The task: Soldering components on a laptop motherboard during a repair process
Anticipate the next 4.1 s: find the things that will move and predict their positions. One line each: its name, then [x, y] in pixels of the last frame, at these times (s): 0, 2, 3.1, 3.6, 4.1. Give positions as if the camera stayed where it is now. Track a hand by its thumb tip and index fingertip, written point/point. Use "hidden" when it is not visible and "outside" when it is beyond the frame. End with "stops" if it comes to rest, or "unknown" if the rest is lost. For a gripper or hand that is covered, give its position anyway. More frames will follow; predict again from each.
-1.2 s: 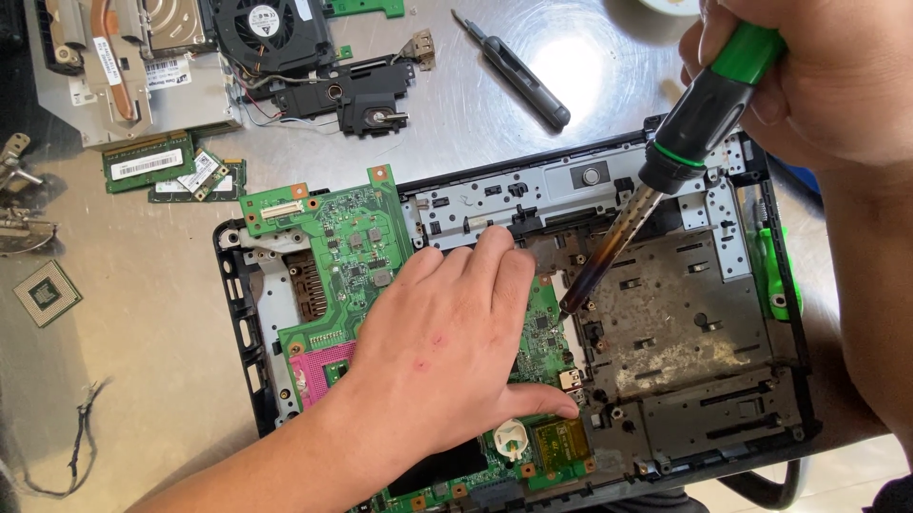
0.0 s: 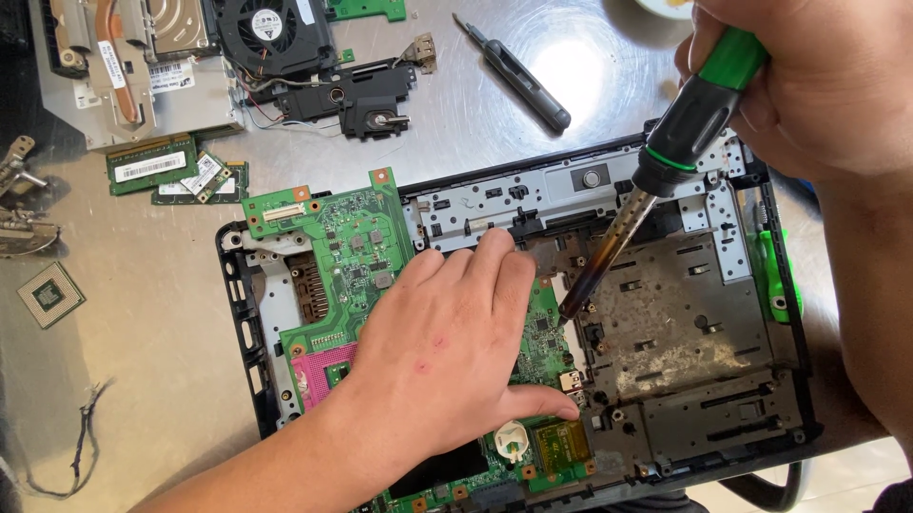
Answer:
green and black soldering iron: [665, 168] [645, 156] [647, 148] [656, 144] [648, 155]
right hand: [712, 33]/[703, 54] [739, 62]/[676, 39] outside/[683, 37] outside/[715, 51] outside/[680, 35]

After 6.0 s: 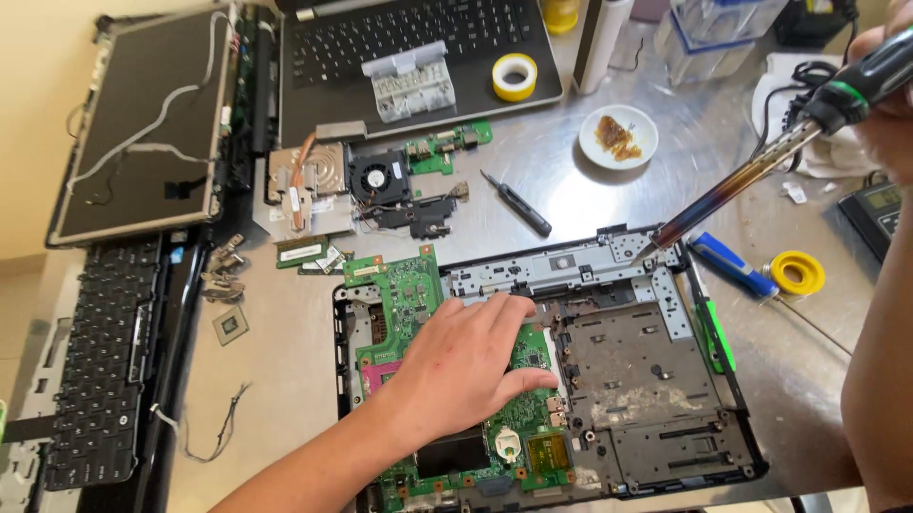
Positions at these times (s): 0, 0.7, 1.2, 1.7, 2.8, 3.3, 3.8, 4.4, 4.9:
green and black soldering iron: [806, 131] [816, 80] [785, 119] [742, 173] hidden hidden [745, 305] [746, 306] [820, 125]
green laptop motherboard: [449, 385] [452, 404] [466, 395] [539, 429] [504, 348] [504, 346] [506, 349] [506, 349] [518, 362]
left hand: [558, 384]/[528, 318] [516, 332]/[513, 318] [473, 269]/[479, 264] [477, 336]/[485, 313] [459, 332]/[469, 316] [464, 340]/[471, 318] [467, 346]/[471, 325] [462, 349]/[469, 328] [463, 332]/[481, 285]
right hand: [856, 102]/[884, 49] [876, 54]/[875, 37] unknown

